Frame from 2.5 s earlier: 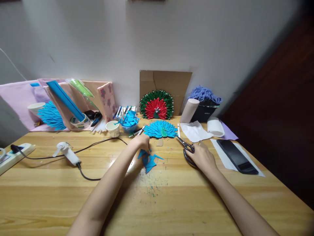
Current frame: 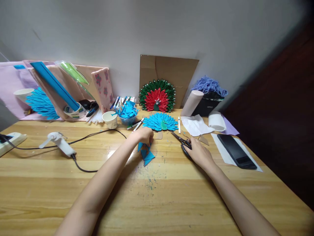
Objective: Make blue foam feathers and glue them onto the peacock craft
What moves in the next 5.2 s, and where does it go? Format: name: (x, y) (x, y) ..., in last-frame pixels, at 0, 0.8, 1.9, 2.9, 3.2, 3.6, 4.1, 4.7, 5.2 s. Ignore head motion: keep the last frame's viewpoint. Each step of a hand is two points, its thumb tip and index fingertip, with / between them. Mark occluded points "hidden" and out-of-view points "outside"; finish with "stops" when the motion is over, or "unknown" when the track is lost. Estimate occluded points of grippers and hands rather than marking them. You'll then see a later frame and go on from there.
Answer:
black scissors: (184, 144) (188, 139) (202, 139) stops
left hand: (149, 146)/(150, 144) (170, 140)/(174, 142) (176, 143)/(174, 144) stops
right hand: (185, 145)/(187, 143) (183, 139)/(180, 138) (176, 142)/(175, 142) (177, 144)/(174, 142) (178, 144)/(175, 142) (179, 143)/(177, 143) (178, 143)/(175, 141) (178, 142)/(176, 142) (178, 143)/(177, 144)

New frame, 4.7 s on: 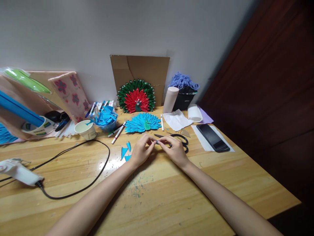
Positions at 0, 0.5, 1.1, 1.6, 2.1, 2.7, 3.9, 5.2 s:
right hand: (159, 142)/(158, 142) (160, 143)/(159, 144) (164, 139)/(163, 138) (161, 143)/(160, 145) (160, 144)/(159, 146) (160, 144)/(158, 143) stops

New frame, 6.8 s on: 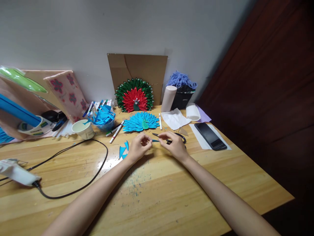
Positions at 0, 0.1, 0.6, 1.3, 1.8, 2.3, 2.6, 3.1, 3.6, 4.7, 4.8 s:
right hand: (160, 139)/(158, 138) (158, 142)/(156, 142) (158, 143)/(156, 144) (157, 142)/(156, 141) (158, 144)/(158, 144) (163, 138)/(162, 138) (156, 144)/(153, 141) (157, 142)/(155, 141) (157, 141)/(157, 142) (157, 143)/(153, 140) (157, 142)/(153, 141)

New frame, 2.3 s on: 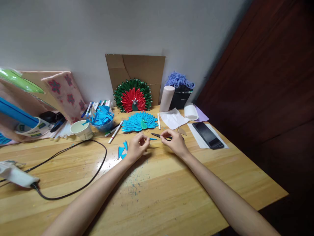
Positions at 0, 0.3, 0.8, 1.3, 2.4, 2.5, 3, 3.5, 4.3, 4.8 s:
right hand: (161, 138)/(161, 138) (155, 143)/(151, 141) (155, 142)/(153, 141) (156, 140)/(156, 142) (155, 143)/(151, 140) (155, 142)/(151, 140) (156, 141)/(153, 140) (155, 141)/(154, 141) (160, 138)/(158, 138) (156, 142)/(156, 143)

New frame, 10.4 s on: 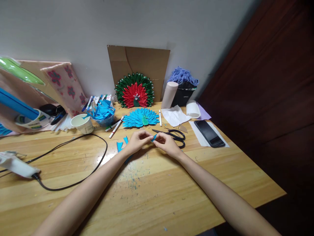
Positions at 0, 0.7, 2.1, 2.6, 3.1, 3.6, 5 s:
small blue foam triangle: (154, 137) (154, 137) (89, 168) outside outside outside outside
white hot glue gun: (18, 165) (18, 165) (18, 165) (16, 166) (23, 181) (24, 182) (23, 183)
left hand: (154, 137)/(153, 139) (153, 136)/(151, 139) (84, 175)/(87, 181) outside outside outside outside
right hand: (153, 142)/(155, 142) (155, 139)/(157, 140) (127, 161)/(126, 161) (11, 180)/(17, 175) (15, 198)/(25, 197) (18, 199)/(26, 200) (17, 201)/(24, 201)

